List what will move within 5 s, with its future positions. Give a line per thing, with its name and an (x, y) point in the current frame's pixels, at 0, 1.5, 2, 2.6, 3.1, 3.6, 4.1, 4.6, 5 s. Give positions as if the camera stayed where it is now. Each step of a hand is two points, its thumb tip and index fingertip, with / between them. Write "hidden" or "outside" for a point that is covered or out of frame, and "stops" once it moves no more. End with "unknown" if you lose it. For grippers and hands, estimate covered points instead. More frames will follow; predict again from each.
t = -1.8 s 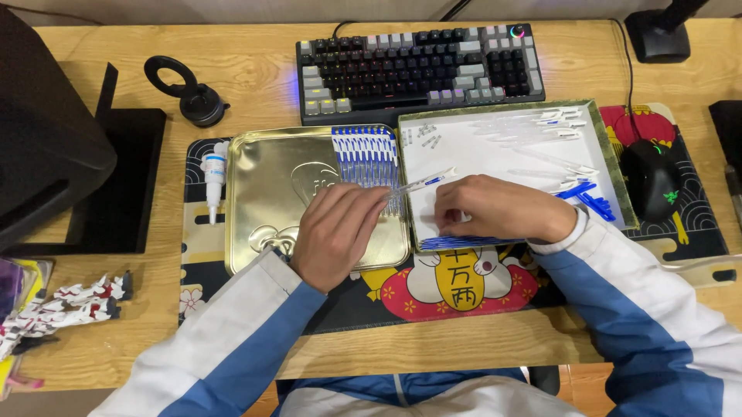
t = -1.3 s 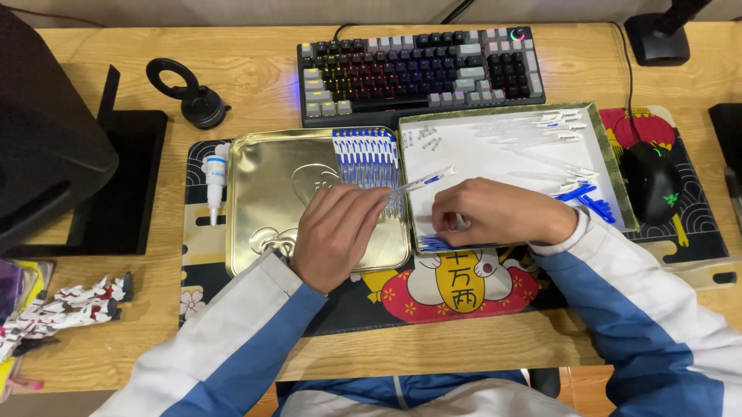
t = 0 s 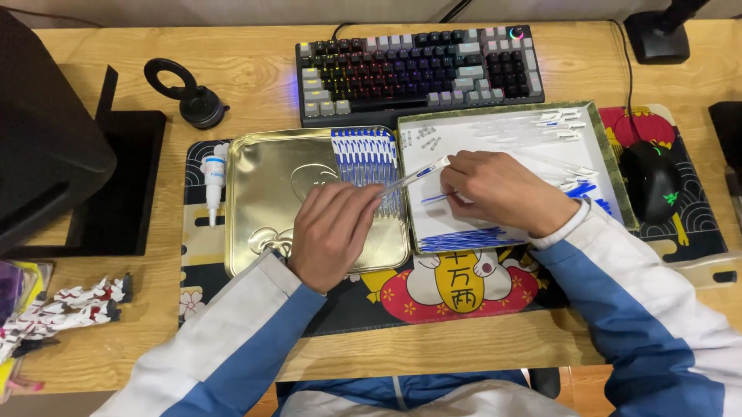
clear pen barrel with white clip: (412, 178) (420, 194) (413, 202) (412, 199) (411, 196) (411, 197) (414, 198) (407, 198) (402, 194)
thin blue ink refill: (452, 193) (424, 193) (404, 204) (403, 201) (402, 198) (402, 198) (405, 200) (395, 199) (391, 195)
blue pen plunger: hidden hidden hidden hidden hidden (596, 208) (534, 194) (460, 206) (463, 184)
left hand: (375, 203)/(382, 187) (385, 218)/(389, 200) (385, 220)/(388, 203) (385, 219)/(388, 202) (384, 216)/(386, 200) (383, 216)/(385, 200) (384, 217)/(388, 200) (368, 212)/(379, 198) (363, 209)/(374, 195)
right hand: (447, 195)/(458, 190) (458, 205)/(446, 169) (568, 227)/(556, 212) (576, 224)/(569, 217) (585, 220)/(578, 214) (590, 221)/(581, 213) (515, 212)/(510, 204) (445, 188)/(446, 185) (443, 193)/(444, 185)

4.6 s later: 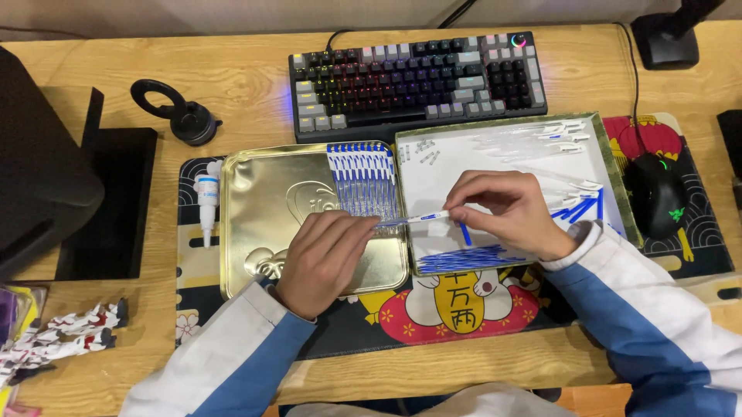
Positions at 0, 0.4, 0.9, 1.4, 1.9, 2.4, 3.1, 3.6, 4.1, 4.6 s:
clear pen barrel with white clip: (408, 220) (404, 216) (405, 218) (403, 215) (413, 235) (415, 251) (410, 245) (415, 238) (416, 241) (312, 197)
blue pen plunger: (464, 229) (466, 205) (476, 207) (465, 200) (470, 228) (470, 259) (444, 247) (452, 231) (452, 228) (314, 160)
left hand: (369, 234)/(379, 221) (364, 231)/(374, 218) (363, 233)/(373, 222) (364, 230)/(372, 219) (376, 245)/(387, 232) (376, 249)/(389, 237) (373, 247)/(386, 236) (381, 248)/(387, 237) (391, 257)/(398, 238) (320, 216)/(309, 184)
right hand: (448, 210)/(449, 207) (446, 214)/(447, 206) (447, 208)/(456, 203) (447, 205)/(442, 200) (450, 245)/(432, 227) (489, 252)/(430, 251) (451, 250)/(427, 244) (431, 247)/(420, 236) (429, 241)/(418, 238) (449, 195)/(429, 172)

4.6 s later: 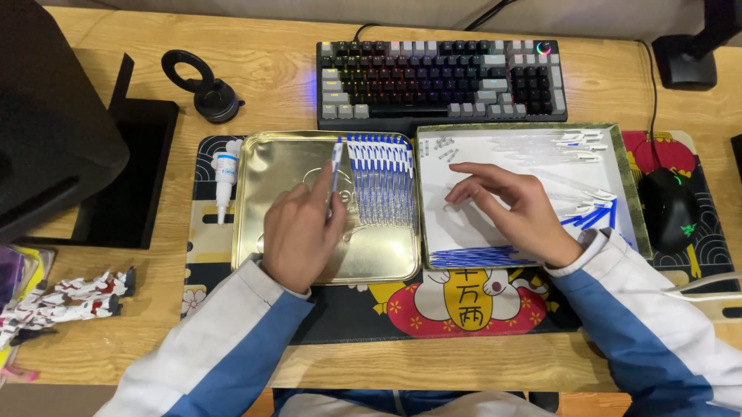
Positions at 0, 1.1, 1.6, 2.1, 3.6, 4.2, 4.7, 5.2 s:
clear pen barrel with white clip: (333, 182) (353, 196) (351, 190) (353, 182) (355, 172) stops
blue pen plunger: (339, 145) (348, 160) (346, 153) (347, 146) hidden hidden hidden hidden
clear pen barrel with white clip: hidden hidden hidden hidden hidden (544, 155) (457, 201) (430, 202)
left hand: (339, 201)/(331, 168) (356, 206)/(344, 181) (357, 204)/(344, 173) (365, 197)/(345, 167) (364, 190)/(347, 155) (364, 189)/(349, 154) (368, 188)/(365, 157) (395, 219)/(404, 202)
right hand: (470, 190)/(451, 166) (464, 195)/(445, 192) (462, 196)/(443, 193) (475, 181)/(463, 177) (545, 170)/(548, 156) (542, 163)/(546, 154) (466, 214)/(453, 206) (486, 173)/(445, 176)

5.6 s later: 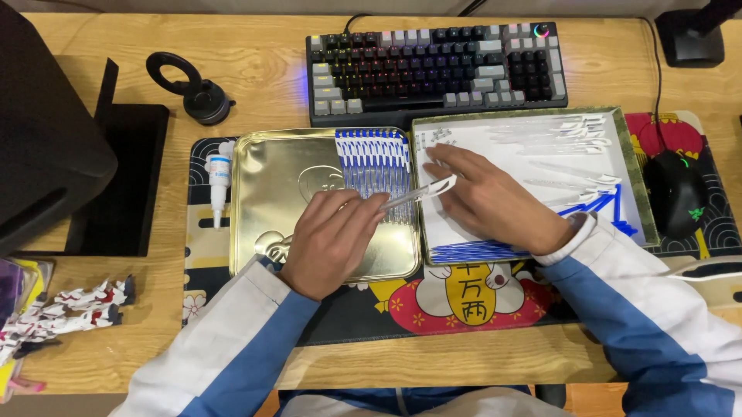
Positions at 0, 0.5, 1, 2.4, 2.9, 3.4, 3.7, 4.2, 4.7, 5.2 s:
clear pen barrel with white clip: (416, 196) (413, 192) (413, 192) (407, 188) (407, 188) (407, 187) (405, 186) (405, 186) (405, 188) (413, 198)
small metal spring: hidden hidden hidden hidden hidden hidden hidden (446, 165) (451, 156) (464, 174)
right hand: (443, 196)/(429, 174) (447, 185)/(430, 169) (452, 180)/(436, 173) (443, 180)/(447, 184) (437, 191)/(435, 186) (447, 181)/(444, 178) (454, 176)/(446, 164) (459, 170)/(449, 161) (457, 163)/(448, 146) (478, 170)/(478, 156)

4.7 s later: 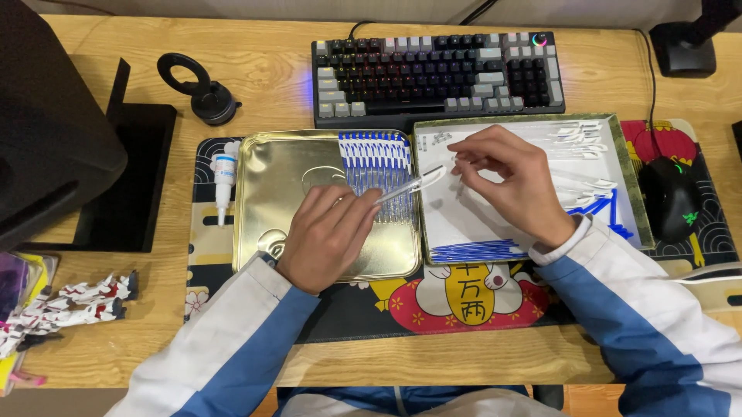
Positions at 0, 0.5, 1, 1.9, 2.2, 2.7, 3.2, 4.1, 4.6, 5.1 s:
clear pen barrel with white clip: (408, 188) (416, 197) (415, 198) (416, 199) (412, 194) (417, 196) (423, 204) (421, 213) stops
small metal spring: (453, 158) (467, 174) hidden hidden hidden hidden hidden hidden hidden hidden
thin blue ink refill: hidden hidden hidden (466, 241) (509, 236) (541, 152) (487, 183) (413, 215) stops
left hand: (375, 210)/(382, 197) (381, 216)/(386, 202) (381, 217)/(389, 202) (381, 217)/(388, 205) (381, 214)/(384, 197) (381, 219)/(388, 201) (384, 225)/(392, 208) (395, 228)/(394, 218) stops
right hand: (460, 164)/(451, 147) (480, 170)/(480, 157) (449, 196)/(447, 169) (447, 251)/(442, 243) (478, 204)/(463, 203) (499, 172)/(475, 183) (461, 223)/(440, 160) (577, 245)/(569, 238) (581, 242)/(579, 240) (594, 240)/(596, 244)

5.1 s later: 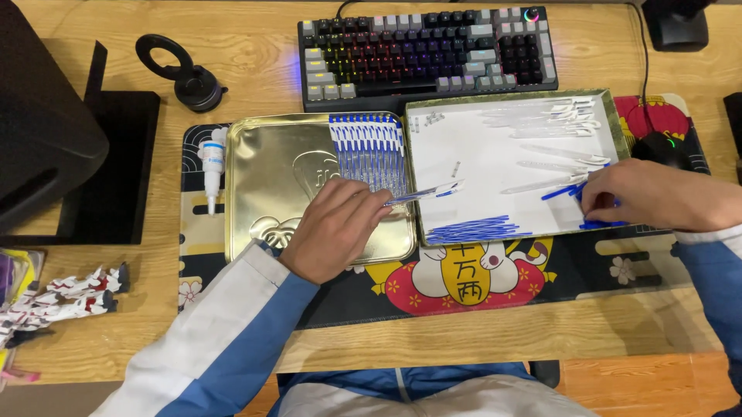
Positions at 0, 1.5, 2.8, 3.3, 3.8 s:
blue pen plunger: hidden (489, 171) (484, 172) (474, 179) (445, 197)
right hand: (589, 219)/(591, 224) (467, 180)/(461, 173) (458, 183)/(455, 176) (459, 206)/(434, 181) (456, 194)/(437, 194)

